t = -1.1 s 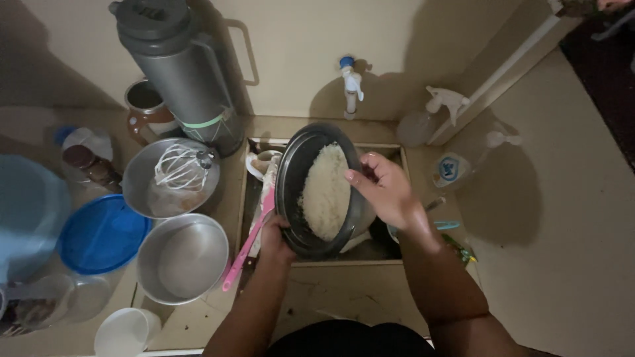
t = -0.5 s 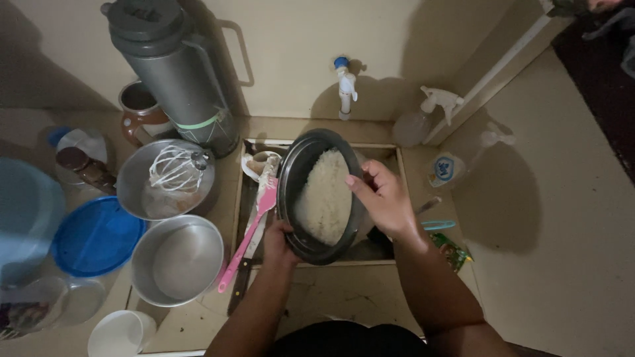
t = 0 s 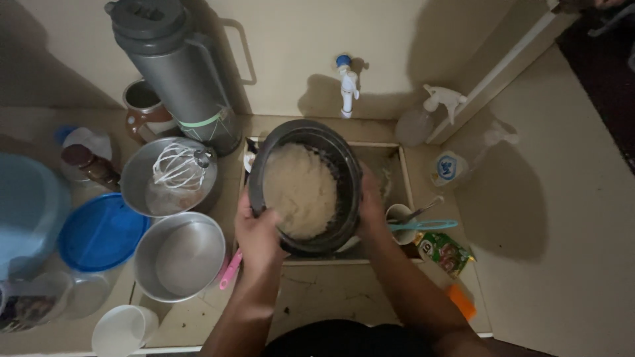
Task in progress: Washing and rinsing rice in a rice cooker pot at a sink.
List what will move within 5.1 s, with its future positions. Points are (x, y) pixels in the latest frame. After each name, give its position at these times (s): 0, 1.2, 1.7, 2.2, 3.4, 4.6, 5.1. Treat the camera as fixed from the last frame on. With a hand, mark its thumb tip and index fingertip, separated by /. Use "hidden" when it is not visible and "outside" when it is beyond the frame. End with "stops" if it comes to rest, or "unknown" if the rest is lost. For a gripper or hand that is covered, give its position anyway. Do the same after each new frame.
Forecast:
metal rice cooker pot with rice: (305, 186) (285, 195) (285, 193) (286, 191) (293, 174) (307, 194) (308, 190)
left hand: (276, 210)/(264, 178) (285, 222)/(268, 175) (291, 223)/(270, 175) (298, 226)/(273, 173) (248, 204)/(252, 197) (277, 211)/(293, 201) (250, 201)/(264, 194)
right hand: (368, 173)/(348, 163) (338, 187)/(324, 188) (335, 190)/(318, 189) (325, 193)/(302, 186) (340, 139)/(332, 146) (327, 183)/(327, 179) (362, 175)/(357, 177)

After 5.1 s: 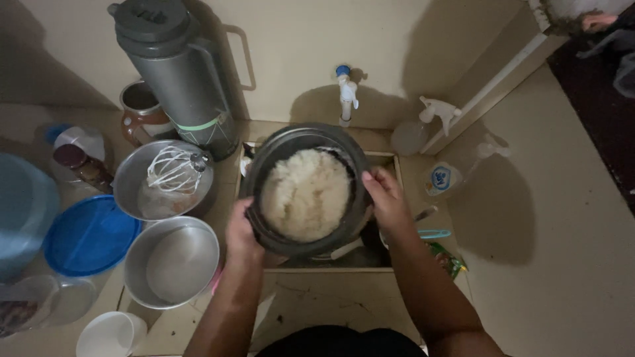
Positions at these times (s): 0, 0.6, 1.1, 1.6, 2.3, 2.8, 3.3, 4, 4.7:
metal rice cooker pot with rice: (308, 190) (287, 190) (288, 190) (286, 190) (284, 187) (283, 186) (282, 186) (280, 185) (283, 193)
left hand: (249, 200)/(263, 193) (274, 213)/(255, 178) (285, 211)/(269, 175) (289, 209)/(276, 170) (300, 212)/(285, 172) (302, 214)/(281, 173) (304, 216)/(286, 171) (306, 216)/(290, 173) (229, 220)/(221, 193)
right hand: (362, 177)/(357, 179) (337, 188)/(318, 185) (335, 187)/(314, 184) (332, 187)/(311, 185) (322, 194)/(303, 193) (322, 192)/(300, 188) (320, 188)/(299, 188) (320, 185)/(301, 183) (357, 163)/(347, 165)

